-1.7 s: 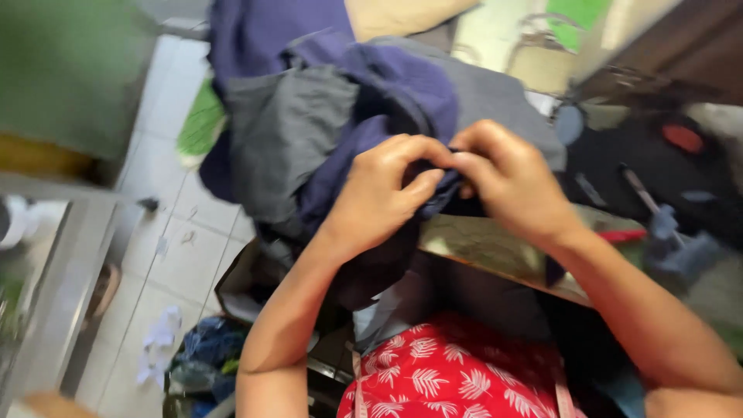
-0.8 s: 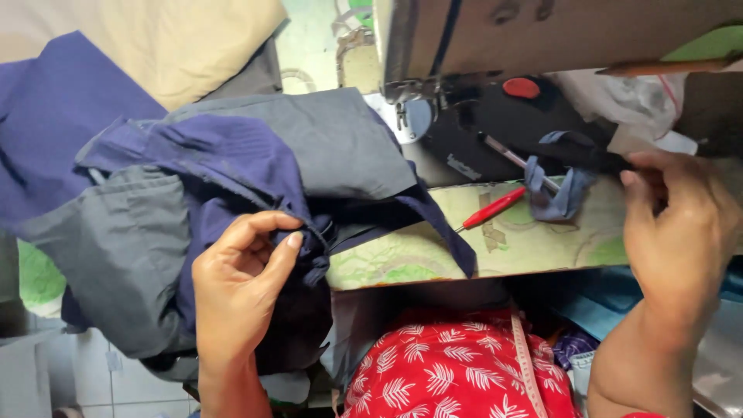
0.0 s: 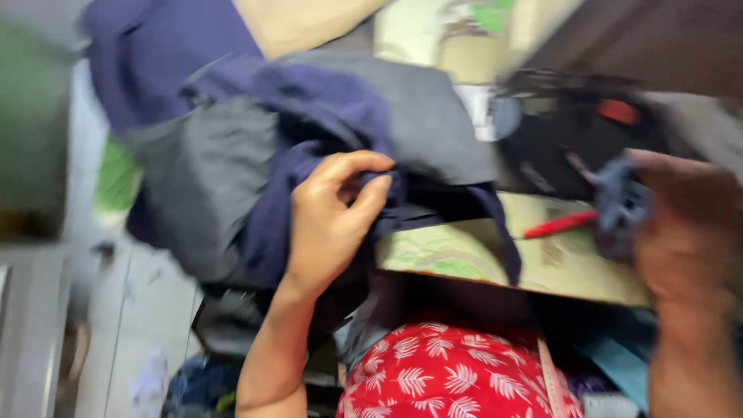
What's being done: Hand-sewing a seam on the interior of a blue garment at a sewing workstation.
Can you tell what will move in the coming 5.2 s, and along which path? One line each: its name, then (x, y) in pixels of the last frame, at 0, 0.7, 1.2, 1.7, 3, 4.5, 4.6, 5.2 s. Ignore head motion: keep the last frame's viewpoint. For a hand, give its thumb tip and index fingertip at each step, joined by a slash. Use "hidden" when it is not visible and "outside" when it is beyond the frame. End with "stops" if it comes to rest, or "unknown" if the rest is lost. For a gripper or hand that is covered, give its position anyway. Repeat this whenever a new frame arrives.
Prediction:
dark metal scissors: (658, 228) (513, 247) (457, 233) (456, 230) (468, 237) (465, 237) (465, 237) (457, 238)
left hand: (385, 185)/(391, 173) (374, 185)/(378, 171) (378, 189)/(386, 170) (382, 192)/(390, 173) (388, 199)/(393, 177) (389, 208)/(390, 182) stops
right hand: (661, 207)/(644, 154) (419, 240)/(387, 190) (418, 212)/(406, 194) (423, 204)/(411, 187) (423, 200)/(419, 187) (421, 207)/(424, 196) stops

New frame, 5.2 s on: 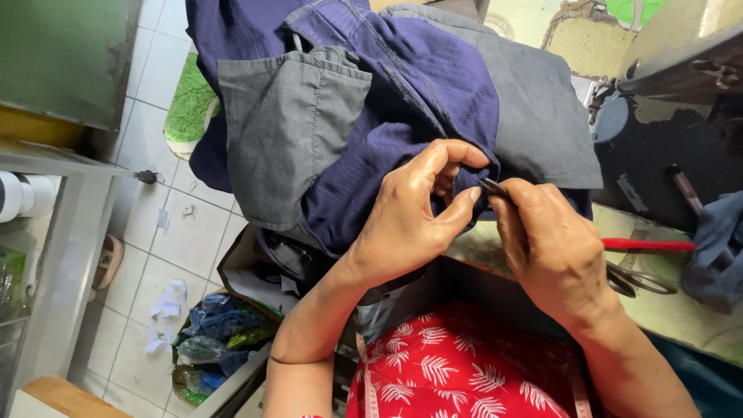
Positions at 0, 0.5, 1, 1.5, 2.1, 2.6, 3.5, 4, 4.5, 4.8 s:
dark metal scissors: (563, 242) (565, 223) (548, 224) (555, 212) (564, 249) (562, 246) (554, 235) (540, 220) (545, 213) (547, 206)
left hand: (472, 192)/(480, 166) (469, 198)/(474, 169) (466, 196)/(472, 175) (465, 189)/(474, 174) (466, 189)/(475, 175) (468, 191)/(477, 175) (469, 198)/(475, 174) (464, 200)/(472, 180) (466, 183)/(476, 167) (469, 193)/(479, 182)
right hand: (500, 202)/(503, 189) (516, 190)/(518, 179) (498, 187)/(505, 193) (502, 174)/(506, 171) (500, 208)/(501, 201) (498, 202)/(500, 195) (499, 198)/(503, 192) (499, 188)/(501, 189) (495, 183)/(509, 196) (498, 176)/(500, 179)

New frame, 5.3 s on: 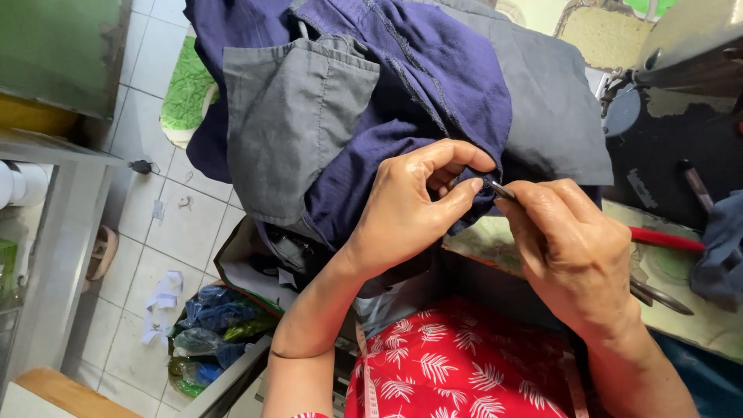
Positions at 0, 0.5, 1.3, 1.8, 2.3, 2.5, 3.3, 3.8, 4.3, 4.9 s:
dark metal scissors: (575, 246) (576, 247) (570, 236) (564, 234) (563, 232) (568, 228) (554, 213) (570, 212) (580, 243) (583, 242)
right hand: (506, 201)/(508, 192) (510, 195)/(508, 195) (504, 193)/(510, 183) (504, 193)/(508, 186) (502, 193)/(508, 187) (513, 191)/(517, 184) (503, 178)/(518, 189) (521, 173)/(512, 158) (506, 191)/(509, 186) (508, 189)/(511, 184)

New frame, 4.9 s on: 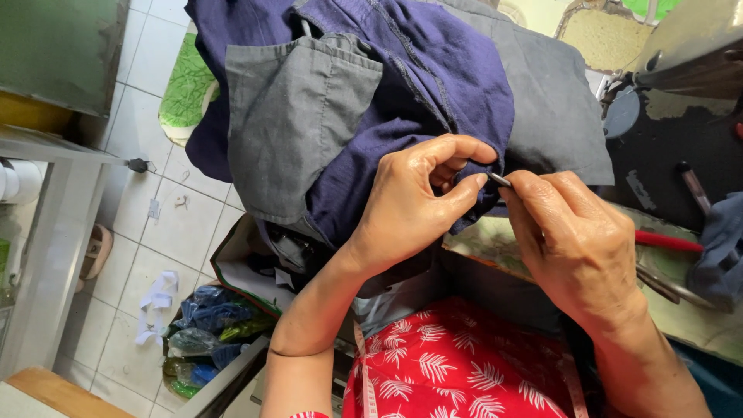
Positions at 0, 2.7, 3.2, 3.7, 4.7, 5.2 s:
navy garment with grey pockets: (387, 102) hidden hidden (314, 157) (337, 168) (343, 167)
dark metal scissors: (583, 242) hidden hidden hidden (640, 290) (640, 290)
left hand: (480, 178)/(491, 159) (288, 283)/(299, 278) unknown

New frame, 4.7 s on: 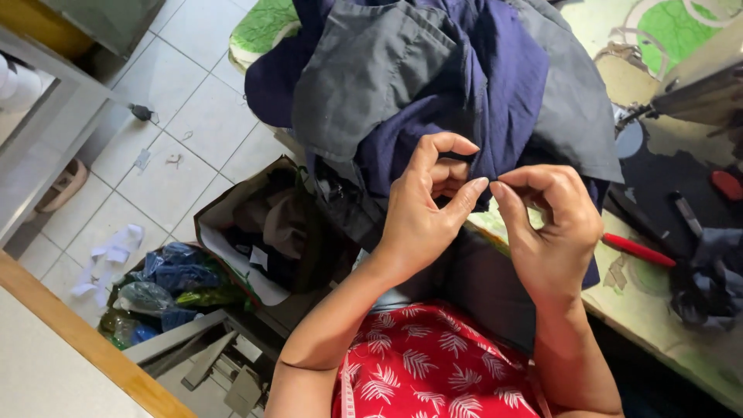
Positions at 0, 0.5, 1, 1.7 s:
left hand: (483, 183)/(468, 154) (480, 184)/(482, 152) (487, 179)/(492, 144) (475, 182)/(485, 150)
right hand: (501, 180)/(508, 184) (536, 179)/(534, 178) (523, 173)/(524, 180) (501, 180)/(511, 187)

